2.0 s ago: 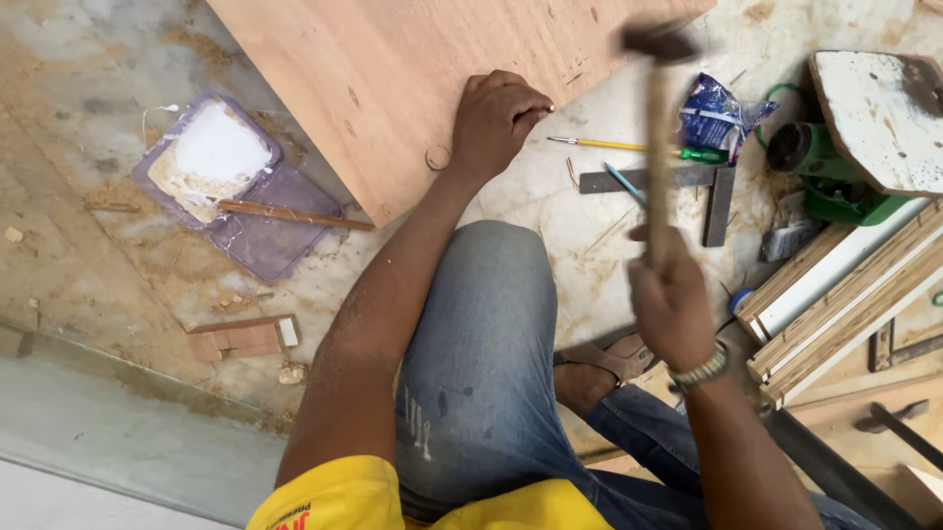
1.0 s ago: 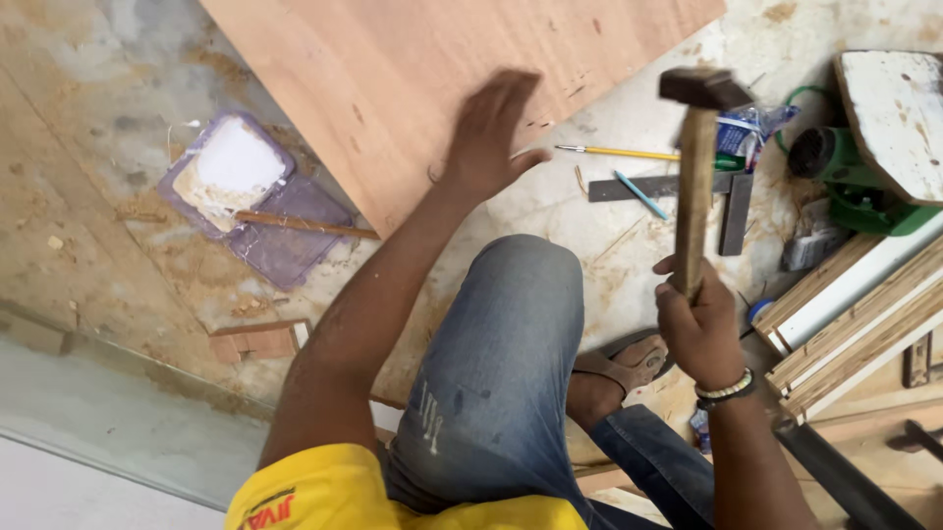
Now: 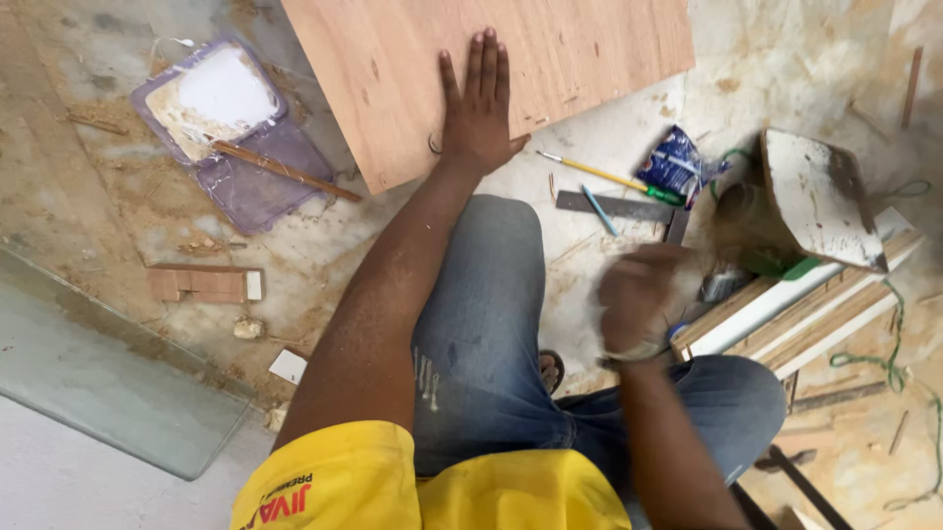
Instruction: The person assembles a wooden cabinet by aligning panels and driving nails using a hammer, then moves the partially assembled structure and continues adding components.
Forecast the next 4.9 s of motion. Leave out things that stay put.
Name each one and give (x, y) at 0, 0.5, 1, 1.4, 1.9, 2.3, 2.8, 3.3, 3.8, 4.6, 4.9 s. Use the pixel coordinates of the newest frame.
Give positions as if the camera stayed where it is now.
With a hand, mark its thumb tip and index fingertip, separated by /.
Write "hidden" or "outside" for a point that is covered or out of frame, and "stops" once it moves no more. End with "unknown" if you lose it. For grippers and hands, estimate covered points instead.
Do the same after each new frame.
wooden-handled hammer: (704, 243) (595, 216) (564, 190) (574, 184) (570, 183) (570, 187) (544, 189) (605, 179) (604, 186) (662, 300) (729, 327)
L-shaped plywood panel assembly with white inner face: (479, 66) (479, 66) (479, 66) (479, 66) (479, 66) (479, 66) (479, 66) (479, 66) (479, 66) outside outside
left hand: (529, 137)/(500, 44) (531, 138)/(502, 46) (531, 140)/(502, 48) (530, 139)/(500, 47) (532, 138)/(503, 45) (531, 136)/(502, 42) (530, 137)/(501, 42) (535, 145)/(503, 46) (297, 116)/(306, 117) (394, 165)/(379, 154) (402, 190)/(365, 168)
right hand: (593, 260)/(590, 251) (573, 252)/(569, 247) (559, 248)/(555, 242) (565, 244)/(560, 242) (558, 251)/(552, 250) (572, 245)/(565, 243) (559, 244)/(553, 245) (597, 257)/(590, 254) (593, 270)/(587, 263) (689, 344)/(701, 321) (722, 367)/(736, 357)

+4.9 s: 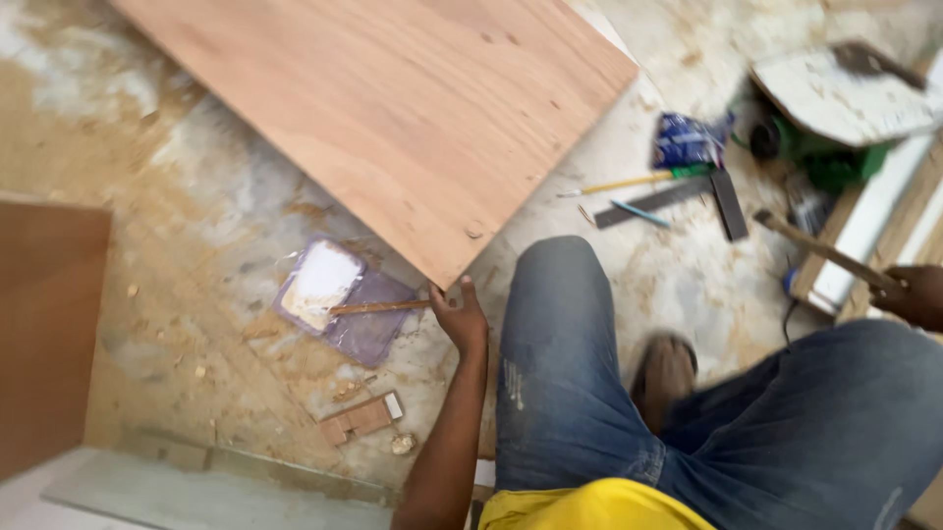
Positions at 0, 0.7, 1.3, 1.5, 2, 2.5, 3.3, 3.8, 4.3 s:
wooden-handled hammer: (832, 256) (687, 270) stops
L-shaped plywood panel assembly with white inner face: (405, 103) (486, 63) (528, 70) (522, 67) (504, 68) (453, 72) (443, 45) outside outside
left hand: (466, 279)/(433, 277) (432, 289)/(434, 297) (458, 270)/(432, 302) (461, 270)/(428, 297) (464, 269)/(421, 287) (437, 241)/(422, 257) (427, 227)/(420, 239) (585, 39)/(569, 48) outside/(697, 10)
right hand: (855, 299)/(866, 282) (815, 285)/(823, 282) (606, 101)/(629, 72) (612, 92)/(638, 51) (614, 94)/(634, 65) (584, 42)/(598, 56) (595, 38)/(600, 32) outside (746, 41)/outside

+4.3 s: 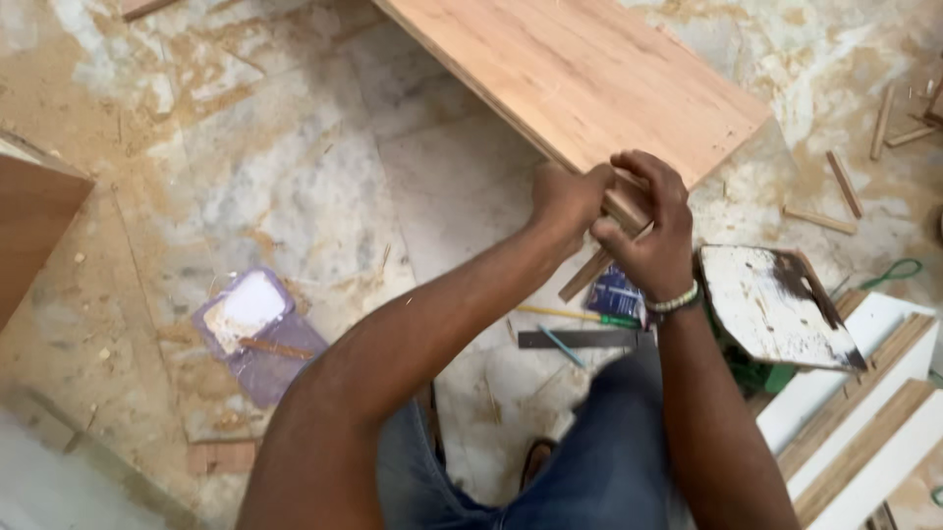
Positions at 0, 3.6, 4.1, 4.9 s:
L-shaped plywood panel assembly with white inner face: (589, 81) outside outside outside
right hand: (583, 244)/(620, 171) outside outside outside

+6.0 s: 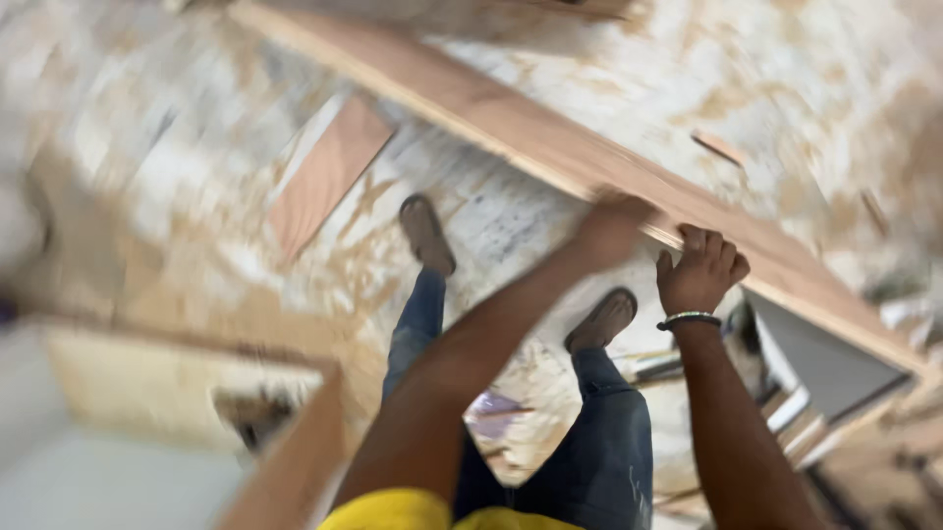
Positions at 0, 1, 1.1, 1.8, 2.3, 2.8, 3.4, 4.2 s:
L-shaped plywood panel assembly with white inner face: (567, 155) (588, 216) (591, 227) (550, 210) (548, 215) (496, 243) (495, 252) (443, 282)
left hand: (636, 229)/(654, 209) (374, 194)/(390, 183) (378, 228)/(389, 210) (389, 243)/(385, 222) (388, 242)/(382, 222) (391, 251)/(384, 232) (394, 266)/(387, 239) (399, 292)/(406, 279)
right hand: (662, 255)/(680, 228) (770, 267)/(764, 272) (759, 230)/(749, 239) (703, 133)/(727, 156) (571, 518)/(574, 495) (411, 410)/(432, 388) (424, 383)/(453, 356) (339, 319)/(328, 311)

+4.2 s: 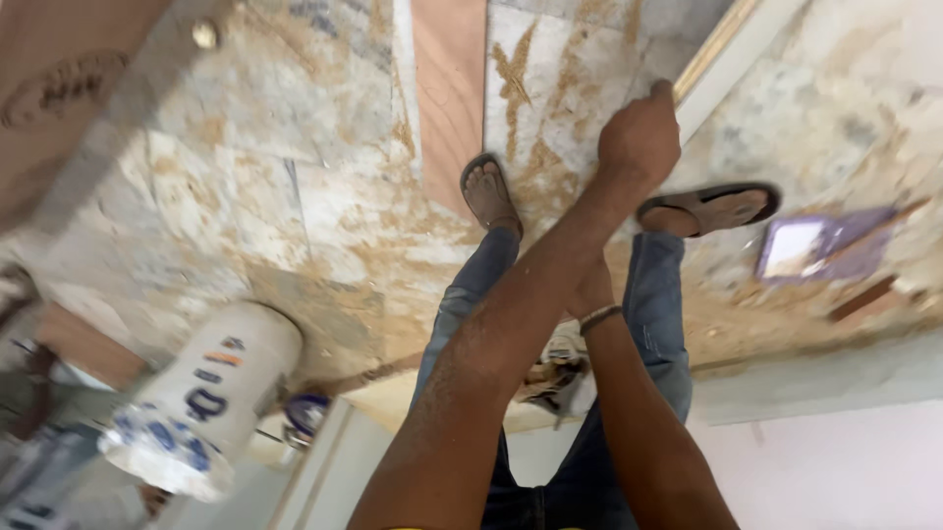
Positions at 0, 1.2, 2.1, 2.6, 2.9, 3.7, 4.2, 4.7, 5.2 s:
L-shaped plywood panel assembly with white inner face: (729, 59) (524, 165) (563, 105) (636, 96) (716, 87) outside outside (850, 11) (827, 31)
narrow plywood plank: (449, 96) (443, 95) (447, 93) (518, 237) (647, 407) outside outside outside outside
left hand: (660, 134)/(657, 109) (561, 74)/(553, 69) (555, 76)/(553, 61) (582, 98)/(580, 84) (615, 118)/(610, 102) (624, 153)/(604, 143) (661, 172)/(642, 167) (709, 197)/(691, 202) (785, 226)/(760, 230)
right hand: (582, 239)/(560, 240) (473, 213)/(453, 212) (489, 203)/(465, 210) (497, 273)/(488, 281) (556, 417)/(553, 416) (869, 453)/(842, 455) (874, 258)/(860, 250) (734, 256)/(709, 253) (687, 298)/(639, 296)

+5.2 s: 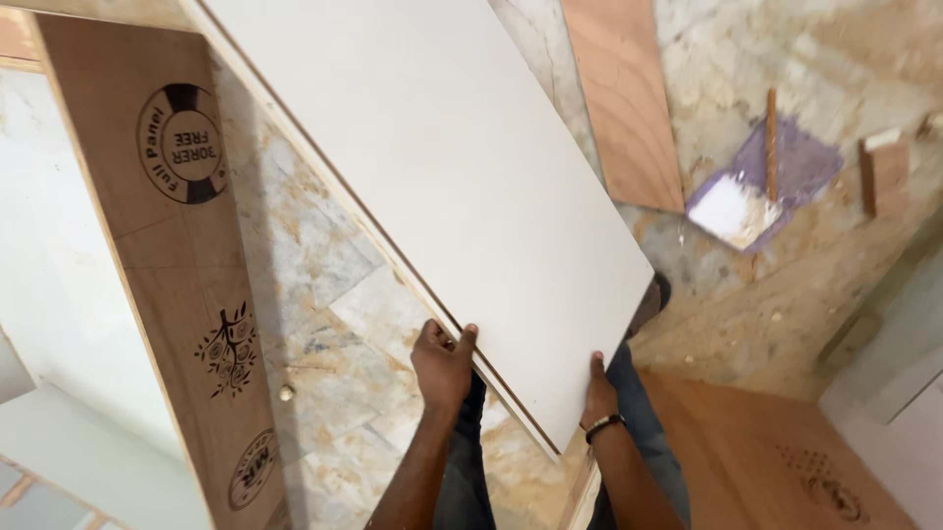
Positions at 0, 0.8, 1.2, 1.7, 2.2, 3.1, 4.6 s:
L-shaped plywood panel assembly with white inner face: (442, 184) (588, 279) outside outside hidden hidden hidden
left hand: (471, 324)/(452, 342) (512, 452)/(515, 440) (358, 508)/(387, 481) outside/(247, 523) outside outside unknown
right hand: (597, 351)/(581, 368) outside outside unknown

